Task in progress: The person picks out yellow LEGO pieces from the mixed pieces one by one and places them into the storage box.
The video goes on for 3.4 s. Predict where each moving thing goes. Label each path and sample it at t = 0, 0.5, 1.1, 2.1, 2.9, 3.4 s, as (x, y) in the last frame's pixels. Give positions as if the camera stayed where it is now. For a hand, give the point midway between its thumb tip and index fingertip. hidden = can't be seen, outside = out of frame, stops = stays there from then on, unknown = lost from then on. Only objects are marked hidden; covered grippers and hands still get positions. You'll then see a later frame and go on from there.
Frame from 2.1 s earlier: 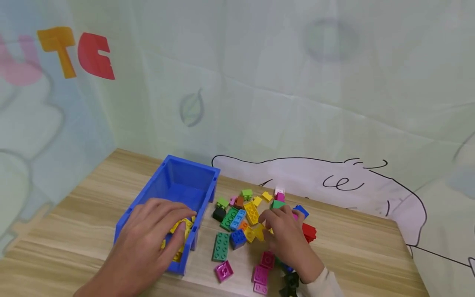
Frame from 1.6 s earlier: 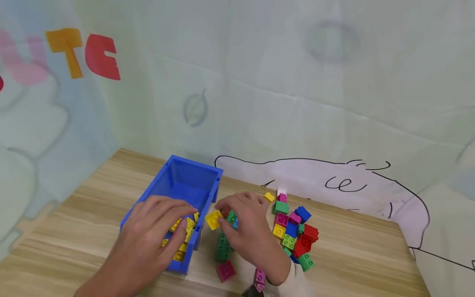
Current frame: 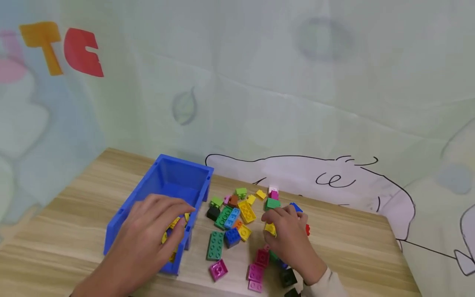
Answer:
square yellow LEGO brick: (271, 229) (271, 227) (268, 226) (257, 218) (181, 216) (175, 222)
left hand: (182, 217) (190, 217) (189, 220) (182, 219) (159, 215) (161, 215)
right hand: (253, 227) (259, 228) (256, 225) (244, 220) (169, 217) (191, 206)

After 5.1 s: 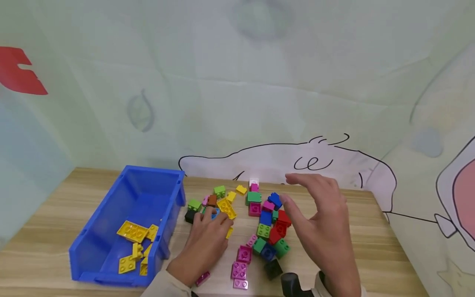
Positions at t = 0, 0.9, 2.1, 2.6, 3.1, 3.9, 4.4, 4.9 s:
square yellow LEGO piece: (229, 233) (224, 230) (143, 219) (138, 233) hidden hidden hidden hidden
long yellow LEGO plate: (226, 209) (228, 211) (228, 211) (228, 211) (228, 211) (230, 211) (230, 211) (187, 203)
left hand: (223, 231) (217, 230) (139, 218) (144, 215) (147, 214) (143, 219) (144, 221) (136, 221)
right hand: (274, 186) (265, 191) (252, 194) (245, 196) (221, 208) (218, 212) (220, 211) (178, 205)

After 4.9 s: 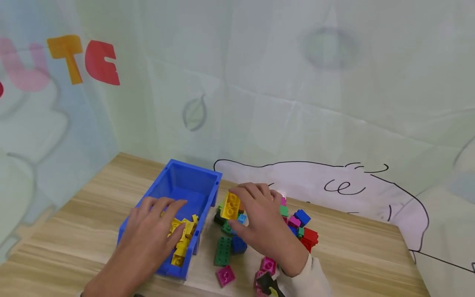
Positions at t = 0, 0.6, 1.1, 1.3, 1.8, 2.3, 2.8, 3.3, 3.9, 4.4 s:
long yellow LEGO plate: (231, 205) (185, 219) (183, 233) stops
left hand: (179, 213) (163, 212) (169, 209) (176, 210) (198, 211) (197, 212) (187, 213) (184, 212) (181, 214) (180, 215)
right hand: (219, 206) (176, 218) (185, 220) (208, 214) (260, 212) (260, 209) (258, 202) (258, 201) (257, 202) (256, 197)

